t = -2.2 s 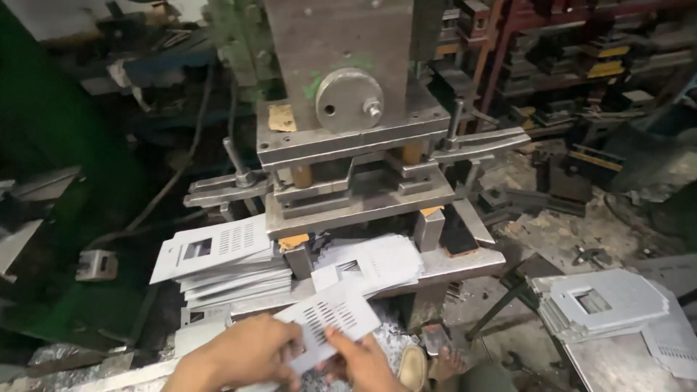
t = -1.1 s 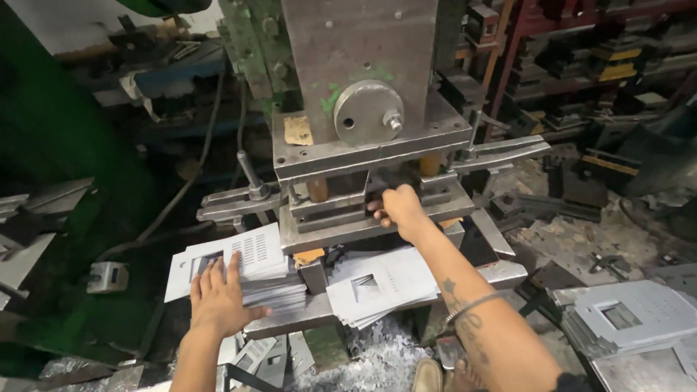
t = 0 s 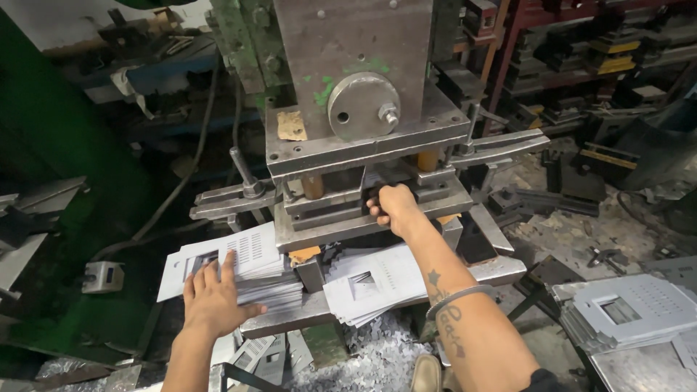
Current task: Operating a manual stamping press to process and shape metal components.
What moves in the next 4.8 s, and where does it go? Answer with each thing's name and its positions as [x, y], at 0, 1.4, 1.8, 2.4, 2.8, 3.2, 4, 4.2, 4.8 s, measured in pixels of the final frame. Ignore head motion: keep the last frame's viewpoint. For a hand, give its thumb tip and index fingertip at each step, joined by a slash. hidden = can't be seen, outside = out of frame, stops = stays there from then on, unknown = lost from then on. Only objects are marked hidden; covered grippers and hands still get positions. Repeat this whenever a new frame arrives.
slotted metal plate: [376, 181] [380, 282] stops
slotted metal plate: [220, 259] [228, 264] [221, 293] [370, 279] [378, 190] [378, 186] [376, 183] [374, 182] [373, 190]
left hand: [265, 313]/[227, 252] [224, 299]/[219, 276] [224, 319]/[217, 293] [288, 303]/[250, 245] [267, 319]/[239, 251] [272, 316]/[239, 250] [269, 308]/[238, 252] [268, 303]/[236, 252] [264, 298]/[239, 252]
right hand: [382, 194]/[373, 196] [412, 316]/[405, 330] [415, 328]/[408, 339] [393, 287]/[381, 287] [396, 215]/[392, 216] [380, 199]/[371, 202] [385, 194]/[377, 194] stops

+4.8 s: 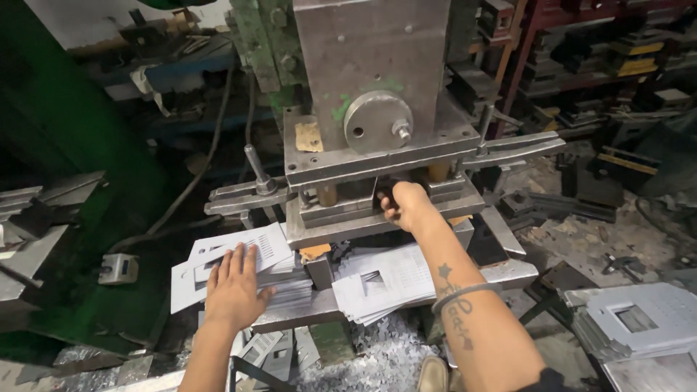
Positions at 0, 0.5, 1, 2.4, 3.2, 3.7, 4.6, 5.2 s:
slotted metal plate: [383, 187] [389, 270] [379, 283] stops
slotted metal plate: [240, 253] [236, 255] [213, 211] [384, 224] [374, 193] [380, 212] [383, 181] [383, 181]
left hand: [273, 290]/[249, 245] [241, 286]/[244, 257] [212, 255]/[199, 224] [263, 296]/[228, 250] stops
right hand: [395, 190]/[386, 189] [417, 284]/[414, 290] [417, 320]/[409, 333] [405, 221]/[400, 222] [382, 194]/[376, 199] [379, 233]/[377, 238] [389, 195]/[383, 194] [388, 192]/[382, 194]

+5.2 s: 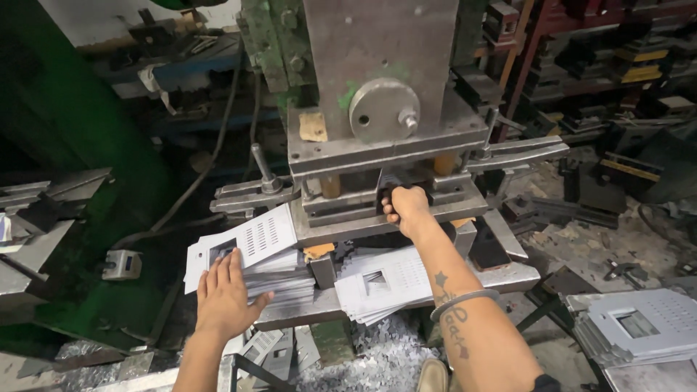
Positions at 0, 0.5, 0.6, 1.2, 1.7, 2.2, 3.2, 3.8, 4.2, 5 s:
slotted metal plate: [390, 182] [388, 186] [388, 184] [391, 280] [391, 280] [391, 280] [391, 280] [391, 280] [391, 280] hidden
slotted metal plate: [243, 244] [243, 244] [241, 240] [244, 262] [361, 319] [391, 204] [387, 185] [387, 184] [386, 188] [387, 278]
slotted metal plate: hidden hidden hidden hidden [236, 253] [236, 253] [236, 253] [236, 253] [236, 253] [219, 270]
left hand: [270, 294]/[231, 250] [251, 274]/[230, 250] [238, 267]/[231, 249] [234, 295]/[223, 277] [345, 344]/[332, 303] [281, 299]/[247, 244] [281, 303]/[244, 245] [275, 291]/[244, 245] [273, 286]/[244, 245] [229, 282]/[238, 259]
right hand: [394, 193]/[388, 195] [394, 188]/[389, 188] [395, 188]/[393, 190] [415, 311]/[408, 324] [378, 328]/[368, 327] [408, 210]/[400, 216] [395, 197]/[385, 197] [395, 197]/[385, 197] [396, 194]/[389, 192] [414, 306]/[409, 320]

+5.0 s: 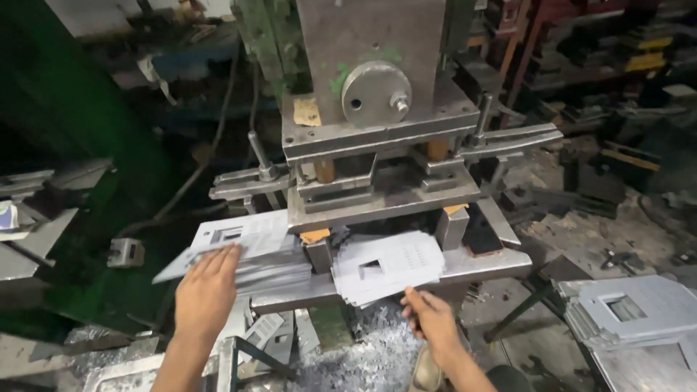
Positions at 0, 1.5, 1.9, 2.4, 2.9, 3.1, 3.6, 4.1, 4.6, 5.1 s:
slotted metal plate: [216, 258] [381, 175] [382, 173] [382, 171] [381, 175] [379, 172] [384, 256] [384, 267] stops
slotted metal plate: [244, 232] [244, 232] [244, 232] [244, 232] [244, 232] [244, 232] [239, 245] [244, 236] [237, 245] [322, 324]
left hand: [226, 269]/[235, 247] [277, 290]/[239, 232] [277, 289]/[239, 232] [277, 285]/[239, 233] [272, 279]/[239, 231] [272, 279]/[238, 232] [223, 261]/[245, 240] [231, 260]/[237, 241] [225, 268]/[227, 250] [315, 367]/[319, 319]
right hand: [409, 292]/[404, 305] [391, 182]/[382, 191] [388, 185]/[380, 185] [382, 177]/[379, 184] [388, 183]/[380, 184] [389, 174]/[382, 173] [411, 273]/[406, 281] [401, 324]/[394, 336] [416, 348]/[412, 356] [361, 329]/[348, 334]

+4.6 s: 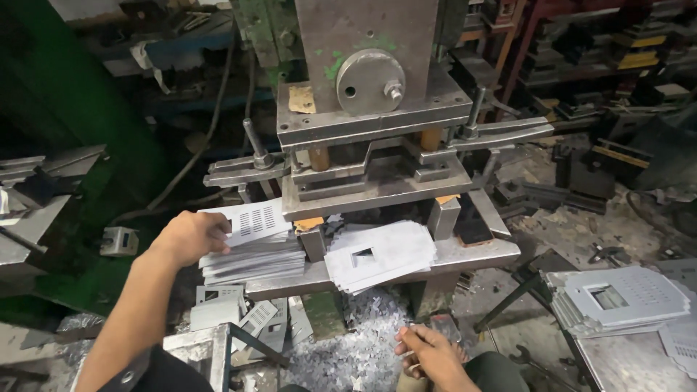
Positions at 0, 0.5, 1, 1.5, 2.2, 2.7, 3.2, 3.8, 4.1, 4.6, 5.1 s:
slotted metal plate: [234, 225] [316, 302] [384, 184] [380, 160] [377, 158] [377, 165] [376, 232] [371, 247] stops
slotted metal plate: hidden [238, 222] [238, 222] [238, 222] [238, 222] [238, 222] [227, 235] [220, 197] [232, 212] [230, 222] [218, 234]
left hand: [222, 248]/[224, 231] [308, 343]/[313, 298] [281, 268]/[243, 217] [281, 274]/[241, 217] [280, 267]/[241, 217] [270, 258]/[241, 219] [222, 260]/[233, 228] [205, 229]/[199, 208] [207, 245]/[205, 226] [215, 258]/[210, 239] [208, 272]/[208, 255]
right hand: [407, 332]/[403, 341] [354, 311]/[341, 316] [405, 181]/[400, 183] [387, 165]/[379, 173] [386, 172]/[378, 173] [389, 171]/[379, 169] [407, 252]/[400, 256] [409, 294]/[401, 307] [411, 303]/[404, 316] [401, 315]/[395, 327] [389, 332]/[383, 341]

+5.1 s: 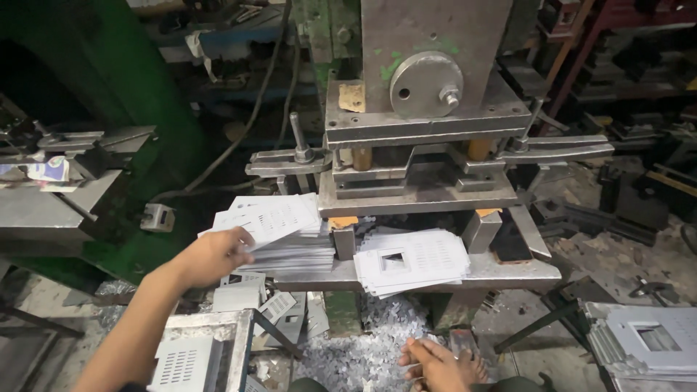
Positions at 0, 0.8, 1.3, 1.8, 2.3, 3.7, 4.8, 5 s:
slotted metal plate: [259, 224] [300, 269] [420, 224] [428, 164] [421, 167] [414, 199] [415, 257] [415, 257]
slotted metal plate: hidden [271, 215] [271, 215] [271, 215] [271, 215] [271, 215] [256, 209] [258, 214]
left hand: [245, 260]/[245, 243] [285, 313]/[285, 287] [332, 267]/[317, 210] [295, 280]/[277, 215] [295, 279]/[276, 214] [267, 244]/[269, 216] [254, 245]/[251, 232] [258, 250]/[255, 241]
right hand: [413, 342]/[406, 350] [388, 334]/[380, 340] [439, 242]/[432, 240] [425, 185]/[418, 188] [432, 177]/[425, 173] [440, 215]/[432, 222] [427, 315]/[421, 325] [426, 323]/[420, 332]

